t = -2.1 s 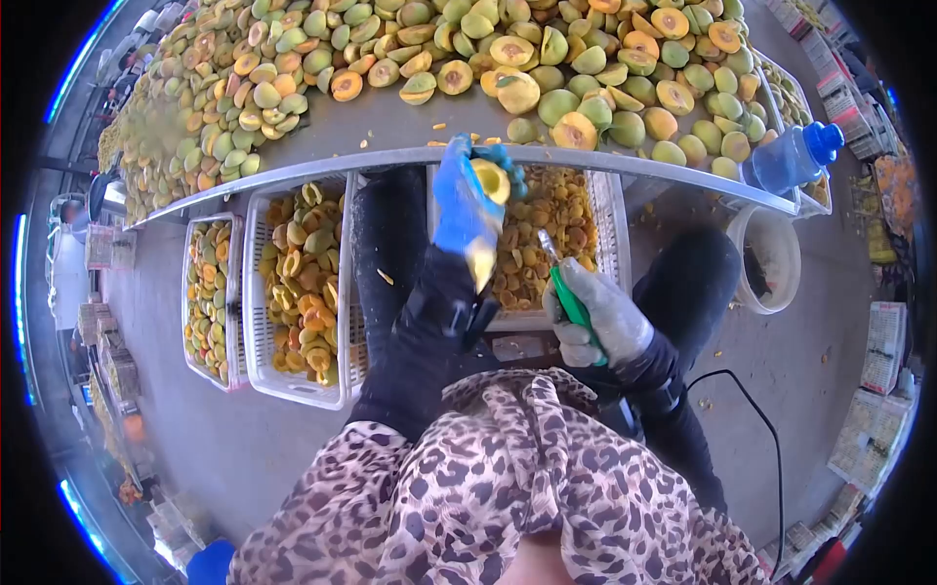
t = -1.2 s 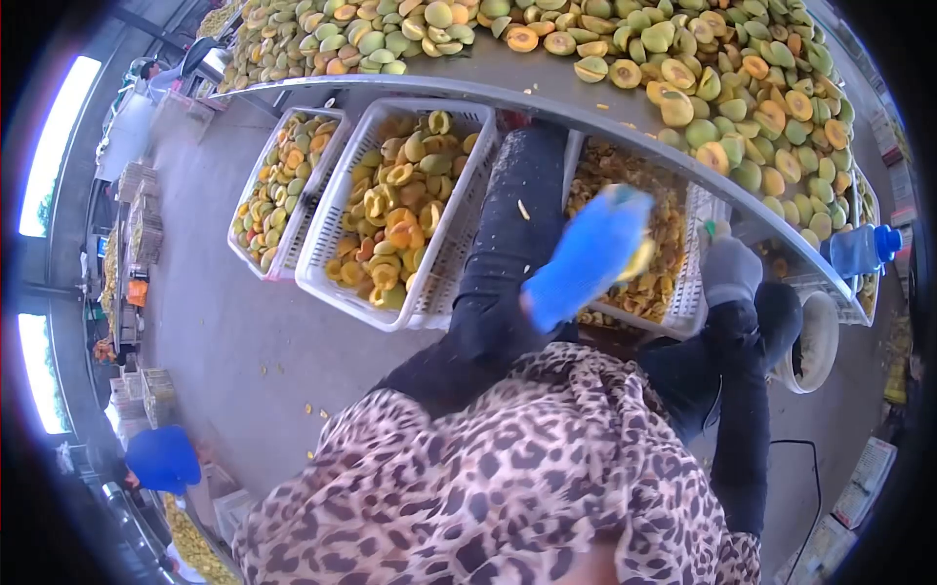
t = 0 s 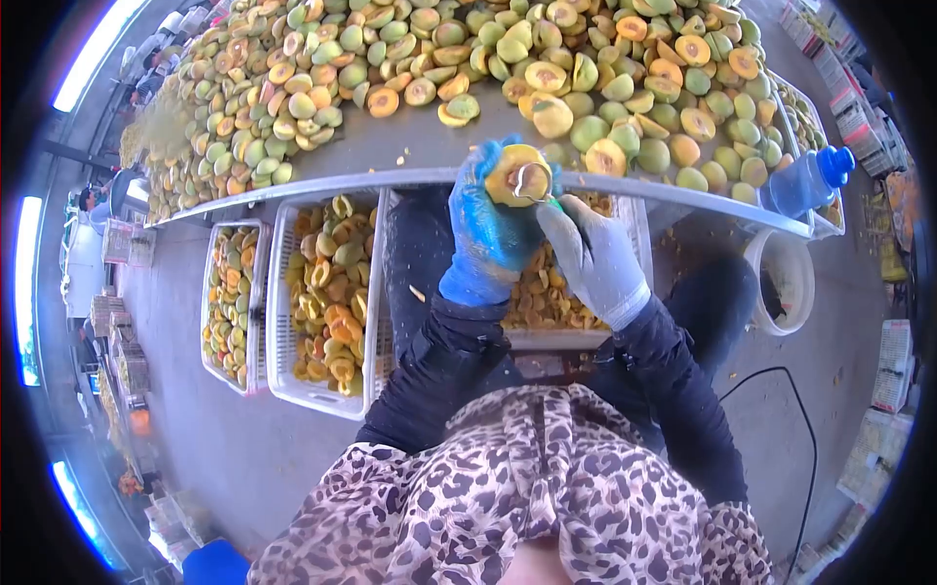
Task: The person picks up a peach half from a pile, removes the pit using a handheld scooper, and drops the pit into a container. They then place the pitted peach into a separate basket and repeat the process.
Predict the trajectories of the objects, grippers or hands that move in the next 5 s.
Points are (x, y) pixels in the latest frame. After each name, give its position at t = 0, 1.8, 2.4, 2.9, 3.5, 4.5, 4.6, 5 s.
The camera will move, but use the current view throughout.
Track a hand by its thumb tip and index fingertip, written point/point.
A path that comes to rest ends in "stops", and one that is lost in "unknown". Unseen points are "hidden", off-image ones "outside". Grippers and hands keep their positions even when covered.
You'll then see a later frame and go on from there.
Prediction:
green-handled pit scooper: (553, 206) (600, 240) (556, 285) (528, 197) (518, 277) (554, 290) (571, 259) (553, 244)
peach half: (518, 175) (497, 337) hidden hidden hidden hidden hidden hidden
peach half: (460, 110) (460, 110) (463, 105) (490, 163) (496, 242) (493, 195) (498, 194) (512, 225)
left hand: (490, 152)/(523, 146) (515, 330)/(502, 287) (453, 106)/(435, 95) (485, 137)/(495, 137) (445, 179)/(521, 218) (447, 171)/(489, 155) (464, 178)/(487, 161) (502, 234)/(501, 212)
right hand: (546, 218)/(552, 224) (587, 243)/(609, 242) (549, 290)/(569, 289) (519, 207)/(533, 208) (506, 282)/(516, 292) (555, 255)/(543, 306) (555, 259)/(573, 261) (541, 254)/(565, 254)

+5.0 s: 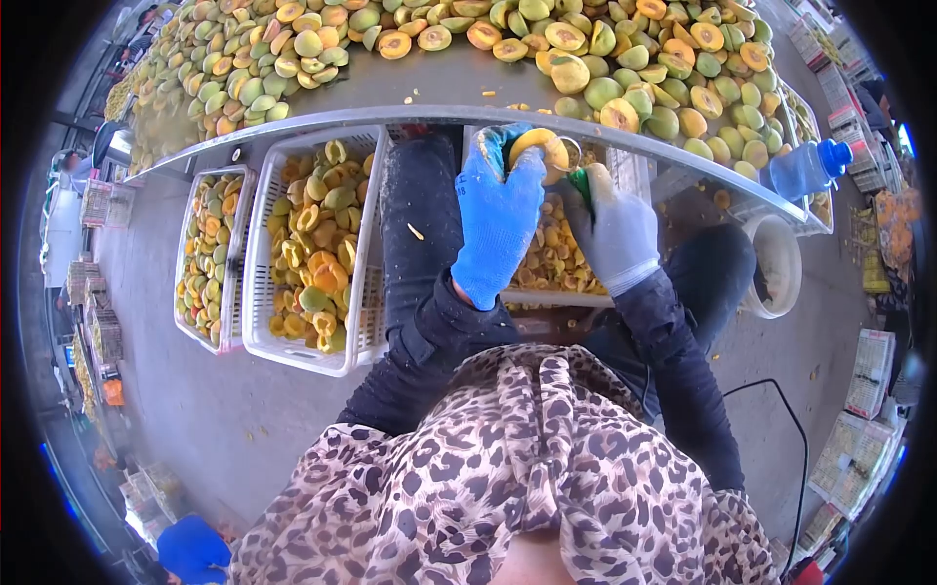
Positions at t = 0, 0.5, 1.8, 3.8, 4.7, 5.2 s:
green-handled pit scooper: (578, 178) (600, 216) (586, 186) (621, 222) (596, 138) (583, 191)
peach half: (539, 154) (350, 210) hidden hidden hidden hidden
peach half: (570, 75) (570, 75) (562, 154) hidden hidden hidden
peach half: (548, 63) (548, 63) (548, 63) (548, 63) (575, 106) (574, 158)
left hand: (533, 158)/(531, 137) (357, 214)/(340, 199) (569, 134)/(537, 93) (336, 186)/(335, 184) (578, 83)/(575, 76) (550, 94)/(586, 128)
right hand: (566, 186)/(588, 191) (594, 219)/(610, 221) (575, 194)/(603, 195) (609, 219)/(625, 219) (585, 140)/(593, 153) (570, 202)/(572, 205)

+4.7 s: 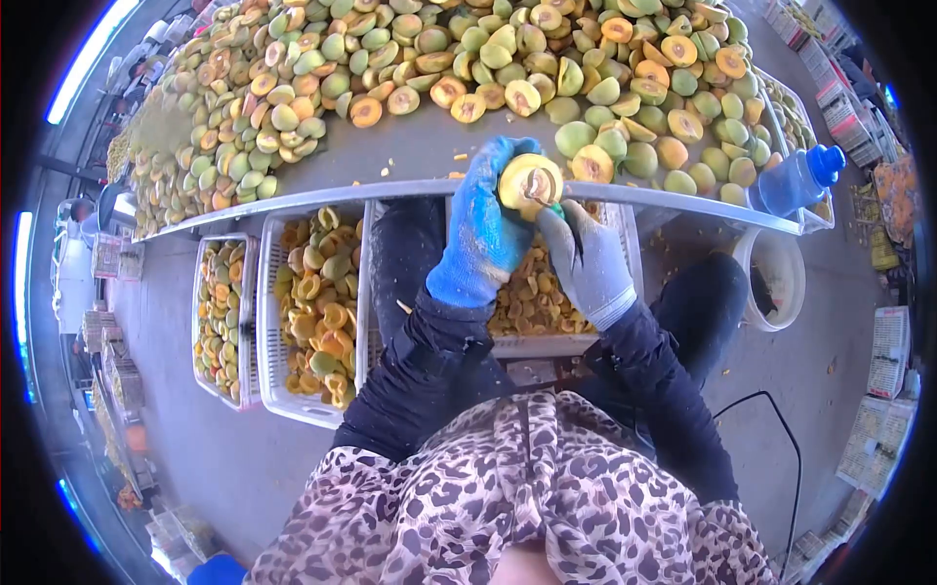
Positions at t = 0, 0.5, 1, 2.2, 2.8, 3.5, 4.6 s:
green-handled pit scooper: (556, 212) (543, 275) (552, 334) (592, 276) (550, 288) (537, 267) (557, 252)
peach half: (530, 184) (524, 255) (526, 269) hidden hidden hidden hidden
peach half: (468, 107) (468, 107) (468, 107) (468, 107) (483, 96) (513, 245) (512, 296)
left hand: (530, 160)/(530, 147) (493, 192)/(537, 217) (485, 200)/(536, 235) (332, 283)/(329, 278) (501, 106)/(487, 94) (472, 198)/(515, 213) (506, 248)/(508, 238)
right hand: (544, 219)/(557, 225) (528, 292)/(537, 285) (542, 298)/(549, 356) (580, 278)/(600, 274) (545, 289)/(561, 288) (524, 280)/(531, 274) (565, 252)/(577, 253)

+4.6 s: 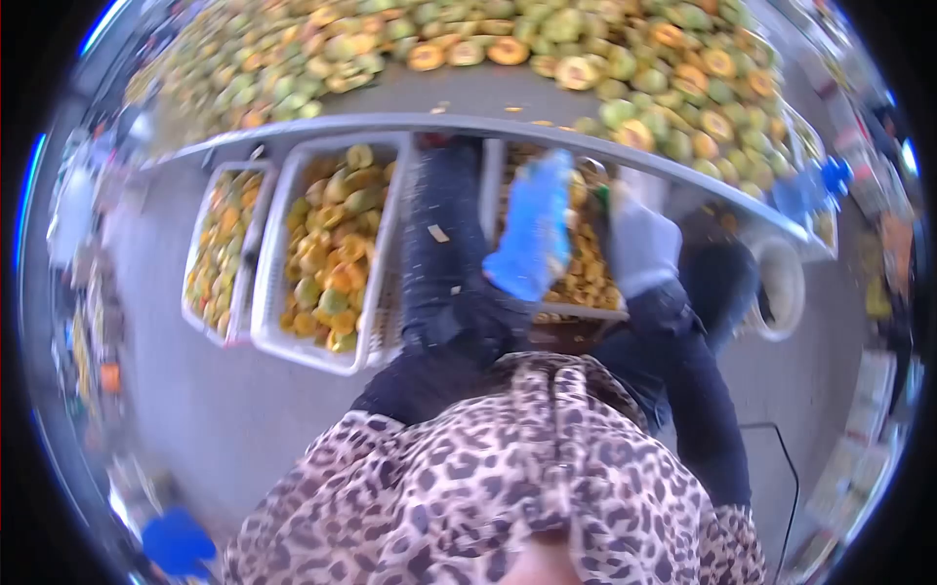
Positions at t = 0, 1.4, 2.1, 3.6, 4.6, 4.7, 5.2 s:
green-handled pit scooper: (603, 196) (599, 211) (584, 229) (569, 272) (630, 214) (609, 206) (626, 235)
peach half: (577, 70) (550, 97) (577, 203) (549, 202) (556, 186) (563, 195) hidden
left hand: (569, 170)/(569, 165) (533, 80)/(549, 80) (580, 139)/(605, 162) (517, 156)/(563, 163) (533, 146)/(564, 156) (538, 154)/(560, 158) (397, 186)/(389, 187)
right hand: (611, 196)/(620, 200) (594, 216)/(605, 222) (574, 236)/(591, 236) (566, 230)/(548, 277) (615, 214)/(620, 233) (604, 210)/(619, 220) (619, 228)/(630, 242)

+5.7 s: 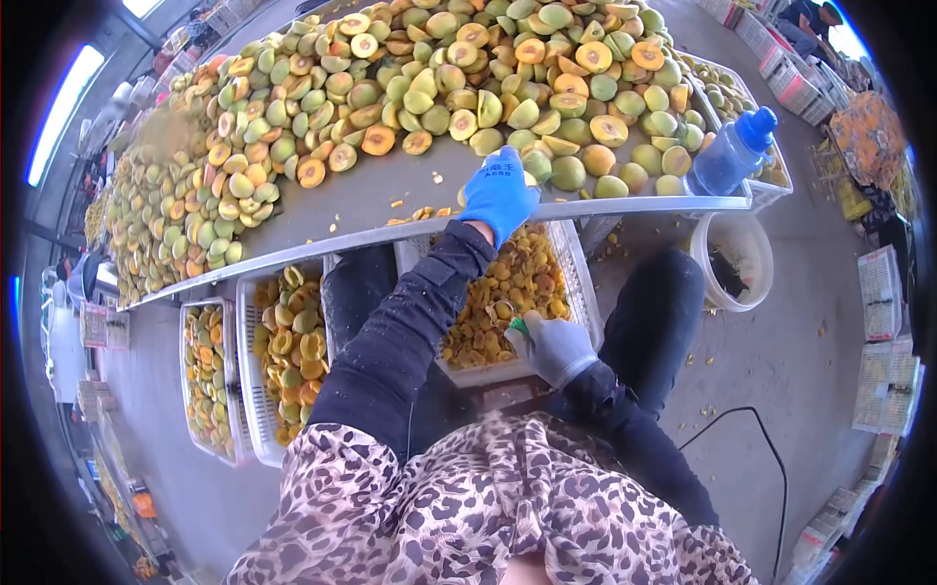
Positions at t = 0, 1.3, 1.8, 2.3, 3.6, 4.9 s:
green-handled pit scooper: (518, 326) (478, 383) (524, 356) (494, 291) (494, 314) (472, 320)
peach half: (527, 184) (446, 344) (433, 288) (455, 314) hidden hidden
peach half: (536, 165) (536, 165) (536, 165) (536, 165) (536, 165) (452, 278)
left hand: (536, 186)/(514, 161) (431, 288)/(466, 314) (410, 256)/(432, 256) (462, 304)/(441, 283) (482, 195)/(486, 155) (421, 286)/(421, 244)
right hand: (510, 330)/(532, 331) (461, 361)/(488, 397) (510, 321)/(512, 374) (503, 290)/(525, 288) (488, 326)/(506, 315) (461, 337)/(480, 329)

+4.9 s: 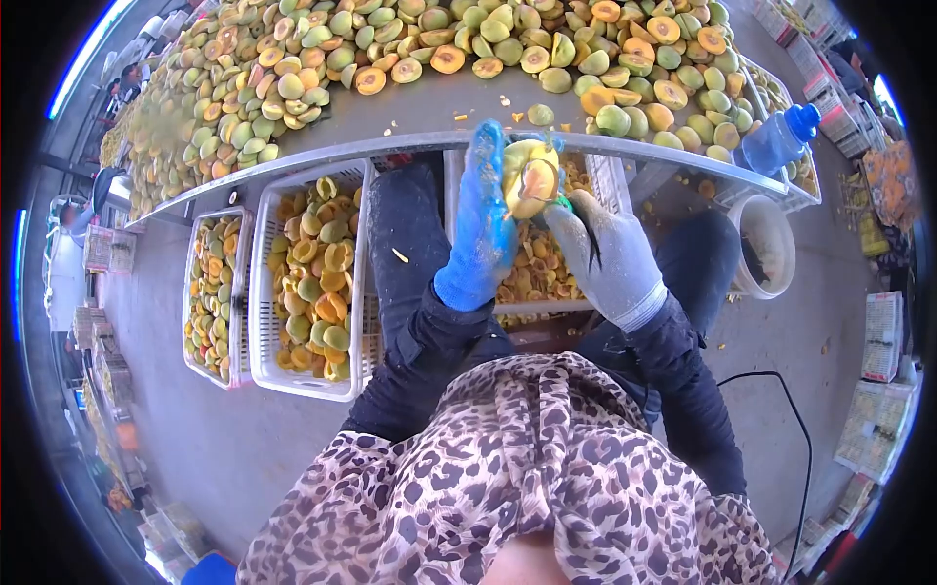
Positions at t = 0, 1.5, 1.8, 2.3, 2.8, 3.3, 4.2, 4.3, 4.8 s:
green-handled pit scooper: (562, 203) (556, 228) (543, 227) (540, 226) (545, 250) (552, 287) (564, 300) (555, 286) (548, 263)
peach half: (530, 175) (535, 203) (538, 193) (536, 192) (538, 222) (531, 219) (539, 247) (541, 223) (532, 207)
left hand: (515, 161)/(512, 130) (539, 158)/(563, 166) (528, 148)/(543, 147) (501, 148)/(525, 144) (530, 156)/(568, 189) (493, 168)/(556, 185) (544, 188)/(574, 227) (529, 176)/(571, 210) (492, 163)/(543, 171)
right hand: (553, 215)/(565, 217) (542, 242)/(550, 241) (542, 231)/(540, 268) (534, 230)/(539, 260) (536, 249)/(535, 288) (540, 243)/(547, 301) (547, 256)/(556, 316) (549, 252)/(554, 316) (558, 232)/(559, 288)

